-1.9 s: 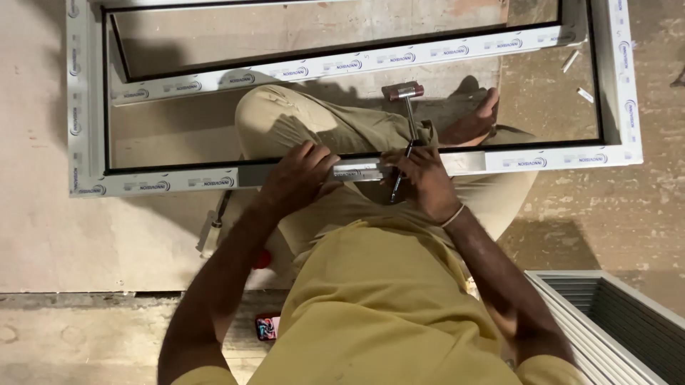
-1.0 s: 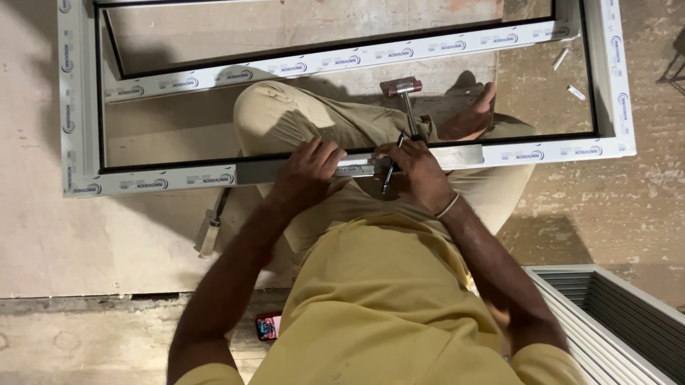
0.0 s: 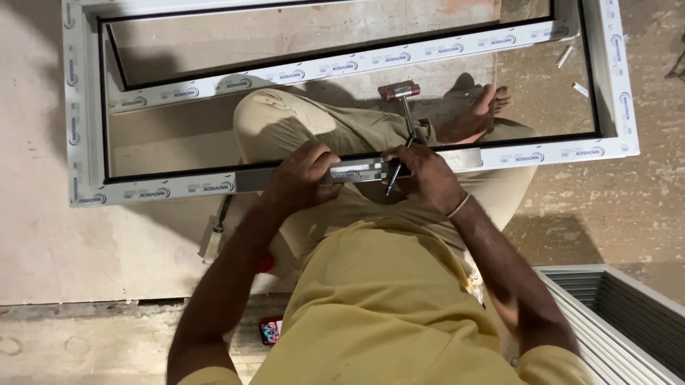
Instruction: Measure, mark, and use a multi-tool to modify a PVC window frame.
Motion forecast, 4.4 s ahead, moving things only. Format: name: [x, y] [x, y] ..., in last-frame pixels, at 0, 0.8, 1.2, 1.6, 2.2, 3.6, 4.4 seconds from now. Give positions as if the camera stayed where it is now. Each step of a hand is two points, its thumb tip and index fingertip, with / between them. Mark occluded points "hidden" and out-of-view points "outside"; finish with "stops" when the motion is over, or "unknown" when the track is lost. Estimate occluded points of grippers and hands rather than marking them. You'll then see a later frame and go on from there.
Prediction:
white PVC window frame: [349, 77] [354, 78] [355, 77] [353, 77] [361, 76] [367, 77] [362, 76]

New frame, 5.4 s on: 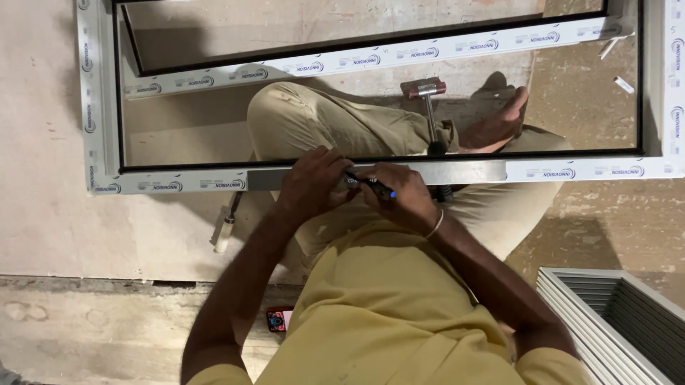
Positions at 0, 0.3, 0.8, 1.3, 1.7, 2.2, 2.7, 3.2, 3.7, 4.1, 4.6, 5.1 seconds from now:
black pen with blue end: [370, 185] [370, 187] [367, 171] [400, 161] [411, 160] [392, 163] [397, 194] [369, 200] [376, 198] [409, 195] [411, 193] [392, 174]
right hand: [365, 188]/[361, 175] [363, 192]/[361, 178] [360, 175]/[361, 169] [391, 167]/[396, 166] [405, 169]/[410, 169] [391, 173]/[398, 165] [400, 193]/[398, 182] [366, 205]/[365, 192] [373, 203]/[374, 192] [405, 198]/[410, 188] [405, 195]/[416, 189] [394, 175]/[397, 165]

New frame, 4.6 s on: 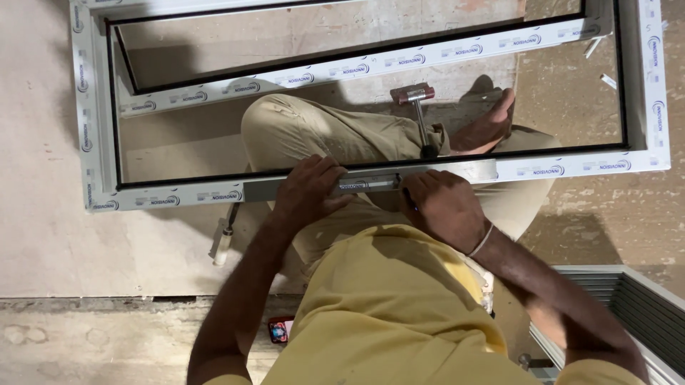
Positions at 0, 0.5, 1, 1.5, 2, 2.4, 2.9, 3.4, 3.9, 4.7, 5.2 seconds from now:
white PVC window frame: [368, 83] [364, 84] [372, 85] [384, 87] [397, 88] [394, 86] [375, 81] outside outside outside outside
white PVC window frame: [353, 11] [353, 11] [353, 11] [353, 11] [353, 11] [353, 11] [353, 11] [353, 11] [353, 11] outside [403, 84]
slotted metal template strip: [370, 180] [369, 181] [371, 180] [386, 176] [431, 231] [415, 221] [401, 225] [406, 217] [406, 217] [406, 217] [406, 228]
black pen with blue end: [407, 195] [387, 177] [422, 183] [432, 149] [468, 214] [450, 212] [457, 206] [500, 136] [457, 160] [428, 198] [427, 207]
left hand: [350, 200]/[342, 173] [350, 200]/[342, 173] [350, 201]/[344, 174] [361, 195]/[347, 167] [371, 209]/[359, 171] [351, 197]/[344, 159] [351, 192]/[338, 171] [317, 93]/[301, 50] [339, 14]/outside [343, 87]/[319, 53] [385, 186]/[361, 156]
right hand: [401, 197]/[411, 191] [389, 179]/[392, 168] [416, 191]/[404, 161] [427, 187]/[426, 164] [450, 256]/[460, 225] [438, 236]/[443, 214] [446, 228]/[452, 212] [458, 147]/[479, 131] [422, 179]/[436, 162] [419, 224]/[418, 201] [427, 229]/[424, 216]

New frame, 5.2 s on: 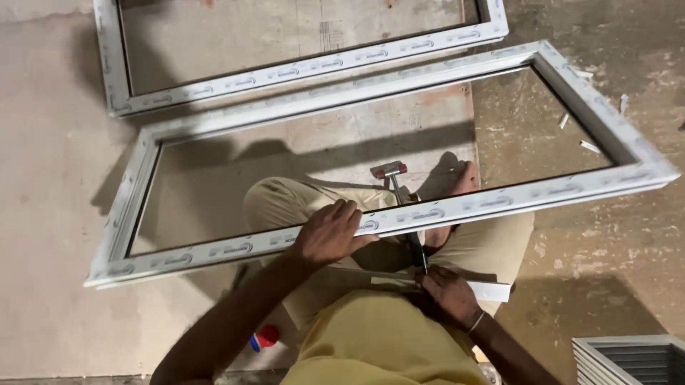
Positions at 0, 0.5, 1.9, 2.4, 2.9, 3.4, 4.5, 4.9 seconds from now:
white PVC window frame: [369, 158] [347, 173] [321, 176] [322, 176] [324, 178] stops
slotted metal template strip: [398, 282] [417, 292] [324, 248] [325, 249] stops
black pen with blue end: [425, 267] [461, 282] [378, 230] [378, 232] [369, 233] stops
left hand: [374, 242]/[354, 218] [342, 253]/[329, 235] [323, 268]/[321, 242] [325, 270]/[321, 242] [327, 270]/[323, 244] [327, 271]/[321, 245] stops
right hand: [427, 289]/[422, 275] [443, 317]/[450, 290] [382, 264]/[367, 242] [375, 265]/[367, 240] [366, 262]/[359, 239] [366, 261]/[360, 245] [365, 262]/[361, 247] [371, 258]/[362, 244]

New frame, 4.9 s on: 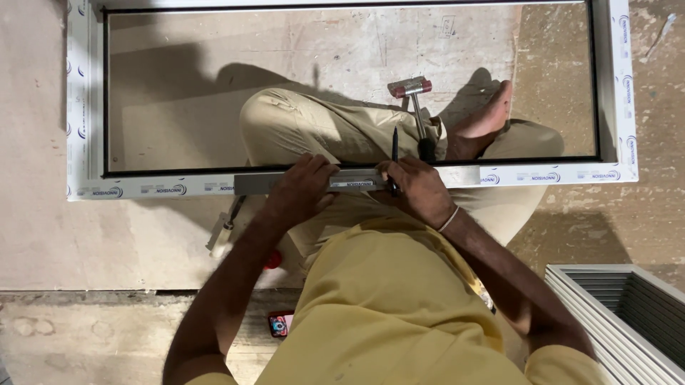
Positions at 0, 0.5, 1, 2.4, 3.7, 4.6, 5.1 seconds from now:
black pen with blue end: [394, 157] [397, 159] [401, 161] [400, 161] [400, 162] [404, 184] [360, 199]
left hand: [335, 200]/[336, 171] [336, 199]/[335, 169] [335, 199]/[337, 170] [337, 199]/[336, 172] [345, 197]/[341, 171] [349, 197]/[346, 171] [341, 200]/[348, 170]
right hand: [392, 185]/[384, 169] [395, 184]/[383, 166] [398, 184]/[389, 172] [401, 180]/[388, 169] [393, 186]/[388, 170] [398, 186]/[391, 175] [360, 207]/[349, 186]

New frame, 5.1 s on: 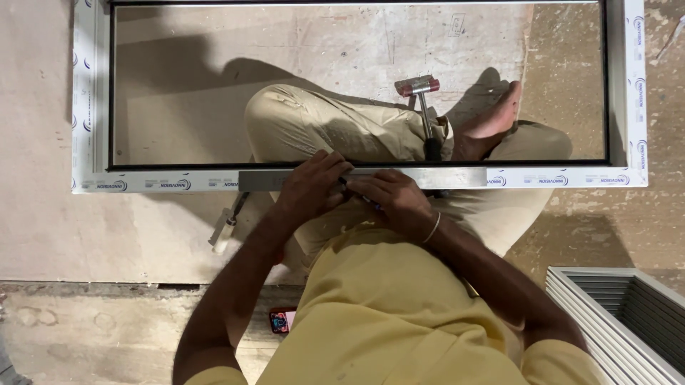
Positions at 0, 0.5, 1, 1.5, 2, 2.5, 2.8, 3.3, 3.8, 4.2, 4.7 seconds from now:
black pen with blue end: [362, 196] [362, 195] [396, 195] [404, 192] [389, 171] [382, 170] [380, 163] [360, 170] [361, 178] [363, 179] [360, 191]
right hand: [361, 204]/[350, 183] [368, 208]/[358, 188] [394, 200]/[390, 185] [402, 197]/[404, 184] [384, 178]/[391, 166] [379, 179]/[384, 172] [376, 174]/[391, 169] [354, 173]/[356, 170] [353, 184]/[350, 176] [355, 186]/[349, 176] [355, 197]/[346, 183]

